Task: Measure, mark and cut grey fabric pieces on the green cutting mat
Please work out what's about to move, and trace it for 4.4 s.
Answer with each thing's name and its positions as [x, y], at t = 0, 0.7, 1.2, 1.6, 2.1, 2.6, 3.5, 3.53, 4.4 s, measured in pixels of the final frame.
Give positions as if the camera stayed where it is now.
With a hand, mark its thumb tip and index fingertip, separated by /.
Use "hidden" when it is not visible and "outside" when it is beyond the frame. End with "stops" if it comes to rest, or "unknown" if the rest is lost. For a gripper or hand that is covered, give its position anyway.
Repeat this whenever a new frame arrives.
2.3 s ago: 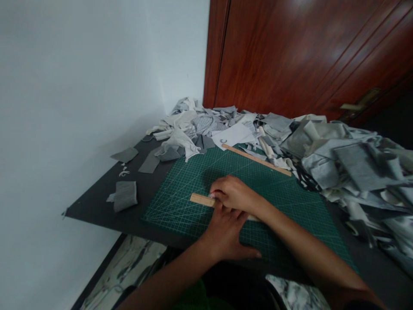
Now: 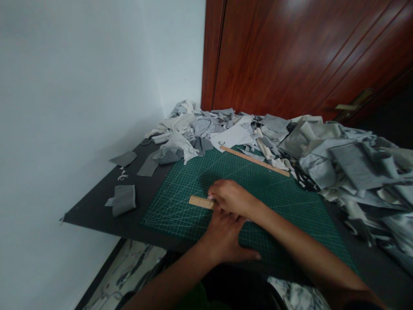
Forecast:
pink tailor's chalk: [210, 197] [219, 174] [270, 145] [264, 145] [256, 171] [265, 174] [267, 186] [266, 186] [265, 180]
left hand: [261, 262]/[251, 212] [263, 261]/[251, 209] [264, 262]/[252, 209] [263, 258]/[251, 208] [257, 253]/[251, 207] [258, 252]/[251, 207] [258, 255]/[251, 208] stops
right hand: [213, 196]/[213, 201] [219, 174]/[217, 178] [272, 139]/[264, 150] [271, 136]/[267, 148] [254, 163]/[256, 167] [261, 173]/[263, 176] [253, 191]/[256, 193] [253, 192]/[256, 193] [256, 184]/[255, 182]

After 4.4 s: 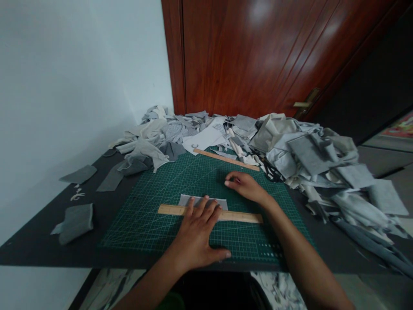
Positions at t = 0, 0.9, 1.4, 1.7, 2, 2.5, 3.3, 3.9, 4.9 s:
orange-tinted wooden ruler: [226, 159] [228, 165] [227, 170] [222, 177] [205, 186] [203, 202] [204, 204] stops
right hand: [227, 184]/[228, 182] [244, 173]/[245, 174] [244, 176]/[248, 179] [243, 178]/[246, 181] [229, 189]/[232, 195] [225, 201]/[226, 205] [231, 205]/[228, 208] [233, 204]/[235, 206] [231, 206]/[235, 206]

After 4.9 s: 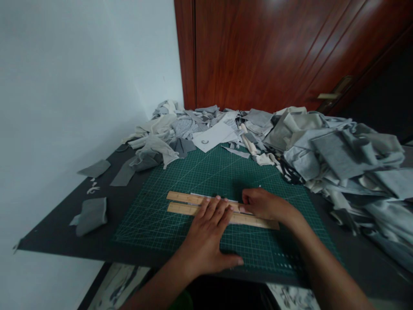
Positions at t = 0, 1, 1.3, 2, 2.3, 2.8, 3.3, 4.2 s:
left hand: [244, 266]/[235, 209] [244, 268]/[235, 210] [243, 267]/[234, 210] [241, 264]/[235, 209] [241, 263]/[236, 208] [239, 263]/[235, 207] [240, 263]/[235, 208] [241, 254]/[227, 211]
right hand: [242, 208]/[247, 208] [244, 208]/[248, 209] [247, 208]/[250, 207] [263, 216]/[263, 206] [263, 216]/[262, 208] [235, 221]/[241, 217] [236, 221]/[239, 217] [253, 205]/[256, 202]

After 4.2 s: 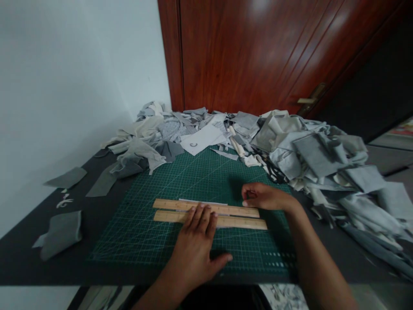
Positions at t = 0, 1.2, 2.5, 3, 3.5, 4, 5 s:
pink tailor's chalk: hidden hidden [253, 191] [215, 225] [195, 210] [181, 200] hidden
left hand: [232, 258]/[218, 215] [232, 260]/[217, 215] [236, 266]/[218, 216] [232, 264]/[220, 215] [229, 254]/[218, 216] [236, 266]/[217, 221] [236, 266]/[217, 217]
right hand: [243, 208]/[246, 204] [253, 216]/[251, 211] [244, 201]/[242, 194] [213, 230]/[211, 220] unknown

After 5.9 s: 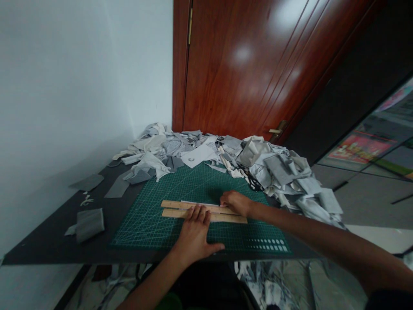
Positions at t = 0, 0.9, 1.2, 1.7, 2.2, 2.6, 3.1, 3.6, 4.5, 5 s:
pink tailor's chalk: [222, 206] hidden hidden hidden hidden hidden hidden hidden hidden [185, 207]
right hand: [227, 205]/[224, 210] [237, 196]/[234, 199] [237, 208]/[235, 207] [237, 208]/[236, 206] [238, 207]/[236, 205] [238, 207]/[236, 206] [236, 215]/[230, 211] [219, 217]/[206, 211] unknown

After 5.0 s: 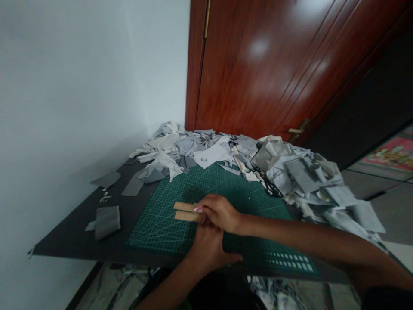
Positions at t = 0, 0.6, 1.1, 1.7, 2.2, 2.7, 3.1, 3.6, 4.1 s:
light wooden ruler: [219, 223] [219, 223] [218, 223] [217, 220] [218, 220] [220, 221] [219, 221] [218, 221] [226, 229]
orange-tinted wooden ruler: [216, 213] [215, 214] [214, 213] [215, 211] [215, 211] [216, 212] [218, 205] [239, 189] [239, 189]
pink tailor's chalk: [198, 209] [196, 204] [211, 206] [229, 209] [250, 196] hidden hidden hidden hidden
left hand: [240, 257]/[227, 220] [241, 259]/[223, 223] [242, 259]/[224, 221] [241, 257]/[223, 214] [241, 255]/[224, 214] [239, 248]/[224, 215] [238, 245]/[225, 215] [233, 238]/[223, 212] [231, 235]/[229, 217]
right hand: [199, 210]/[195, 213] [198, 205]/[197, 207] [202, 205]/[203, 209] [232, 210]/[230, 213] [248, 194]/[248, 198] [244, 208]/[239, 211] [243, 205]/[242, 207] [247, 230]/[247, 222] [264, 251]/[266, 256]

